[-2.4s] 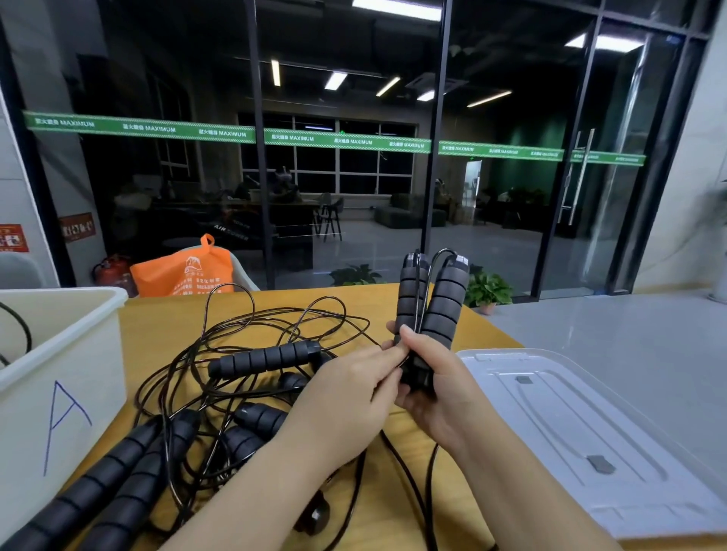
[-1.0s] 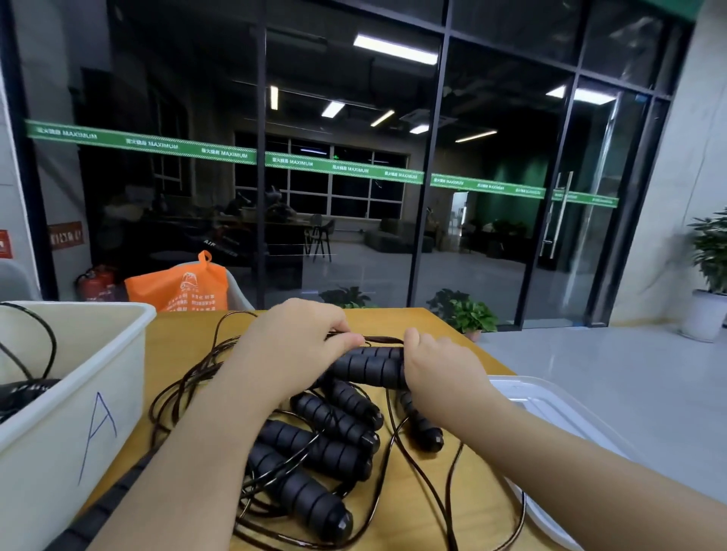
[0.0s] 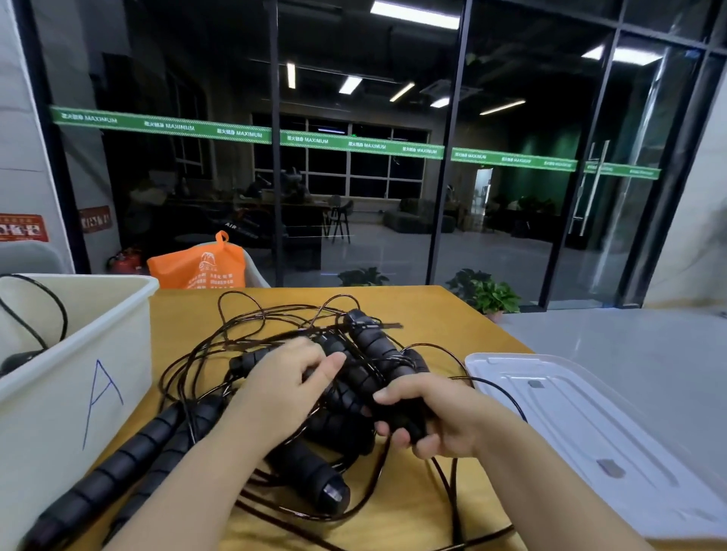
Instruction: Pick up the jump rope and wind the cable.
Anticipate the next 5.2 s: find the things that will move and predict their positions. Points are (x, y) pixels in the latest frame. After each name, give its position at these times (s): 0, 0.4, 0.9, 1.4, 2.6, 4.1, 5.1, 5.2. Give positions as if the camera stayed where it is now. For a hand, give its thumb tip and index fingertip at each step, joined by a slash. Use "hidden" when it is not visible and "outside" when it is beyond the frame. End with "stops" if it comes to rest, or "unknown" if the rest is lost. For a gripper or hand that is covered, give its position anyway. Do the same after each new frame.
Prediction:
black jump rope with foam handles: (381, 369) (389, 354) (383, 348) (374, 366) (398, 342) (358, 355) (366, 369) (369, 370)
left hand: (341, 350)/(327, 380) (364, 378)/(369, 381) (361, 366)/(356, 400) (195, 312)/(237, 296) (360, 364)/(353, 392) (370, 353)/(336, 341) (368, 399)/(375, 359) (381, 404)/(380, 372)
right hand: (371, 407)/(365, 415) (378, 387)/(371, 386) (379, 368)/(348, 388) (367, 384)/(367, 414) (401, 358)/(369, 375) (385, 331)/(332, 369) (384, 348)/(337, 401) (382, 350)/(339, 403)

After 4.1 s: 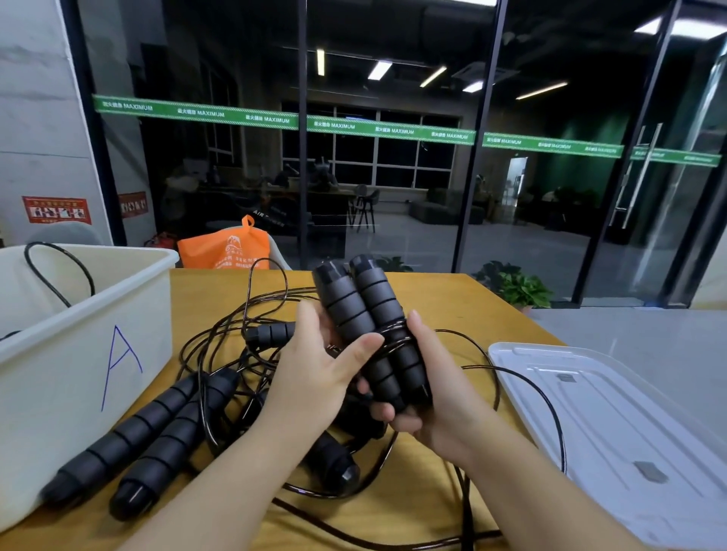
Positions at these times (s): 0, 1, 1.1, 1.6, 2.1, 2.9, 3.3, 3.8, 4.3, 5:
black jump rope with foam handles: (373, 333) (379, 346) (382, 348) (345, 322) (379, 314) (389, 322) (379, 326) (343, 322) (363, 318) (360, 321)
left hand: (384, 330)/(349, 316) (378, 374)/(390, 338) (392, 381)/(395, 352) (375, 307)/(363, 324) (390, 338)/(359, 312) (380, 331)/(381, 306) (393, 323)/(381, 318) (373, 319)/(336, 297) (358, 306)/(335, 307) (345, 335)/(359, 328)
right hand: (402, 309)/(345, 347) (400, 326)/(347, 377) (398, 329)/(349, 380) (370, 358)/(365, 306) (384, 370)/(371, 329) (424, 345)/(353, 338) (394, 348)/(347, 355) (345, 383)/(365, 291) (374, 339)/(368, 305) (389, 313)/(342, 340)

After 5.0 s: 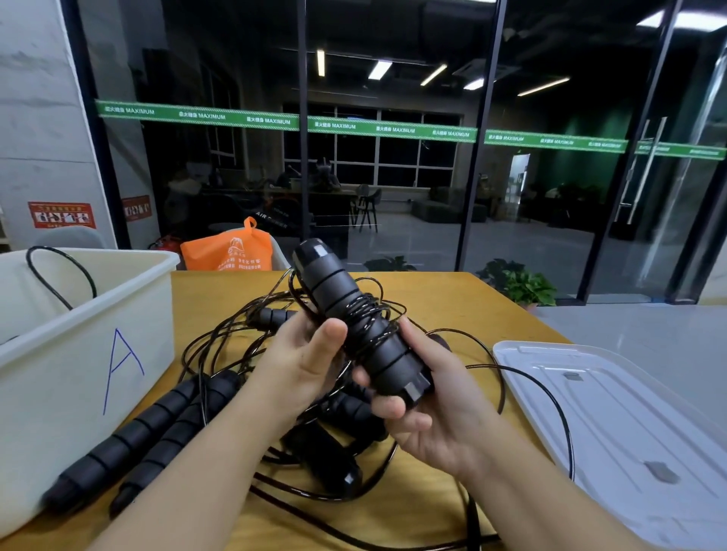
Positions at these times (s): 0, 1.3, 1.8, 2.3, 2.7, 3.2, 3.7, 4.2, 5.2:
black jump rope with foam handles: (361, 322) (383, 322) (384, 336) (364, 333) (347, 328) (376, 326) (388, 325) (390, 327) (374, 321)
left hand: (345, 336)/(361, 328) (380, 318)/(360, 318) (362, 360)/(375, 309) (376, 327)/(369, 310) (382, 312)/(354, 306) (385, 331)/(357, 316) (346, 308)/(331, 334) (345, 318)/(362, 325) (355, 353)/(355, 357)
right hand: (390, 313)/(343, 341) (407, 379)/(371, 322) (398, 357)/(335, 357) (396, 341)/(366, 316) (350, 390)/(364, 285) (385, 401)/(366, 326) (409, 375)/(362, 342) (412, 359)/(348, 361) (404, 336)/(356, 345)

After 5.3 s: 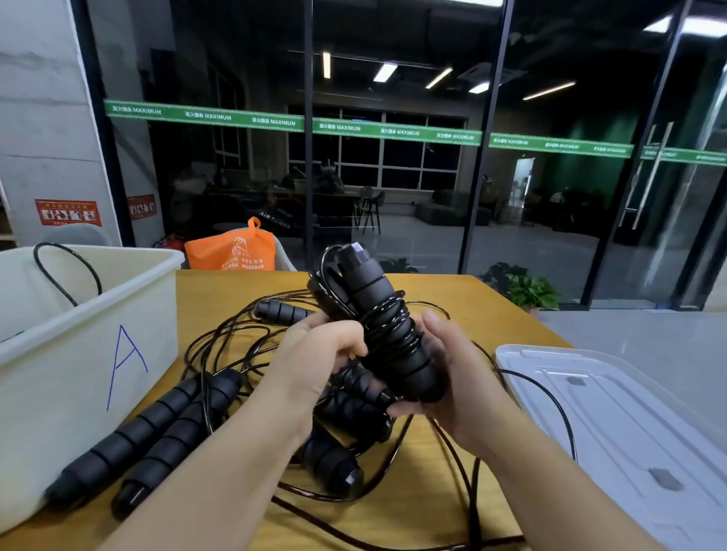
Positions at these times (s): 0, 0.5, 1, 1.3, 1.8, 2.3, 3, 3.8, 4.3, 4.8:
black jump rope with foam handles: (378, 323) (381, 331) (402, 322) (396, 328) (389, 323) (385, 337) (411, 331) (385, 342) (384, 331) (401, 348)
left hand: (365, 351)/(363, 351) (371, 335)/(380, 335) (362, 314)/(381, 321) (368, 320)/(377, 303) (364, 298)/(375, 309) (389, 316)/(367, 310) (362, 305)/(381, 318) (394, 307)/(363, 299) (364, 306)/(350, 282) (367, 327)/(387, 301)
right hand: (395, 339)/(372, 317) (379, 356)/(389, 283) (419, 316)/(404, 281) (420, 314)/(348, 337) (419, 298)/(370, 308) (388, 330)/(374, 322) (433, 291)/(367, 332) (392, 296)/(350, 340) (387, 339)/(369, 322) (425, 308)/(346, 349)

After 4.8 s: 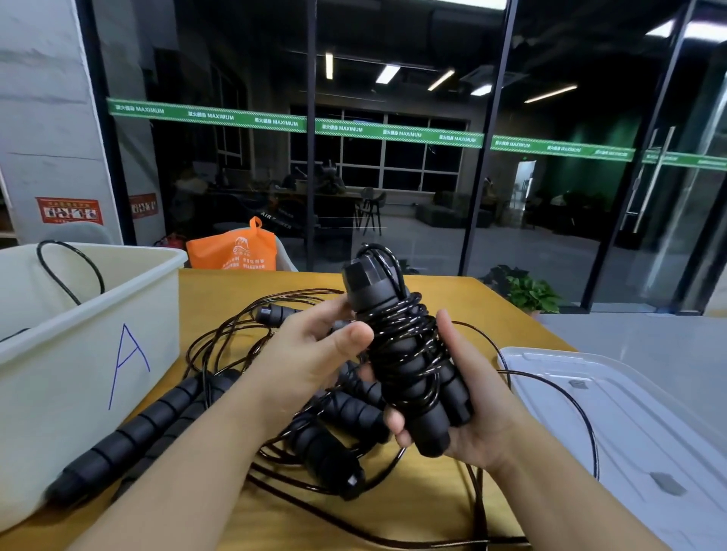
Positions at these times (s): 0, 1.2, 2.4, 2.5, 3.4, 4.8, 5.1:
black jump rope with foam handles: (406, 349) (396, 328) (390, 329) (390, 326) (403, 328) (388, 350) (386, 352)
left hand: (373, 327)/(391, 302) (363, 291)/(343, 281) (391, 310)/(367, 294) (380, 319)/(362, 295) (335, 307)/(350, 272) (304, 285)/(372, 308) (366, 333)/(387, 319)
right hand: (430, 310)/(350, 350) (398, 387)/(373, 327) (374, 383)/(385, 279) (376, 384)/(378, 283) (397, 369)/(377, 308) (363, 365)/(391, 287) (364, 357)/(393, 287)

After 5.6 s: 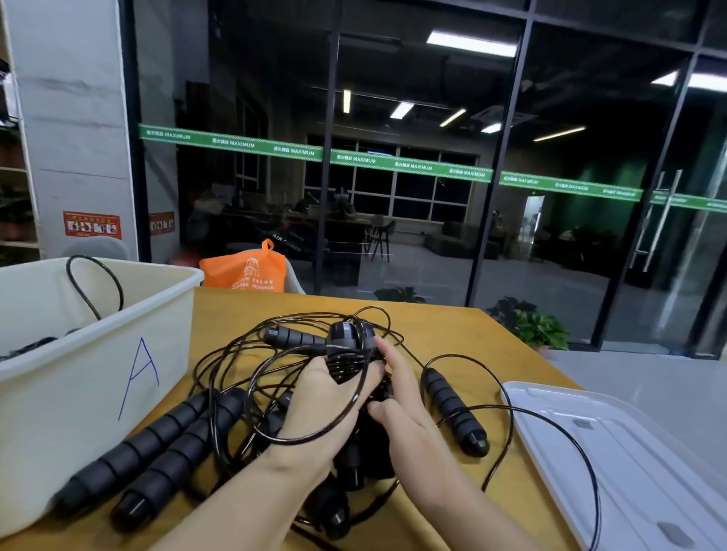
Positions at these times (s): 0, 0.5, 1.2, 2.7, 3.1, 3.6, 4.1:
black jump rope with foam handles: (357, 392) (372, 400) (376, 410) (415, 433) (416, 433) (408, 438) (371, 411)
left hand: (350, 368)/(345, 374) (388, 373)/(383, 374) (397, 366)/(393, 372) (443, 395)/(429, 410) (430, 371)/(429, 390) (410, 364)/(426, 396) (368, 344)/(377, 377)
right hand: (353, 379)/(356, 339) (430, 345)/(410, 361) (491, 366)/(495, 361) (470, 322)/(464, 365) (468, 317)/(477, 358) (447, 324)/(470, 357) (380, 385)/(397, 312)

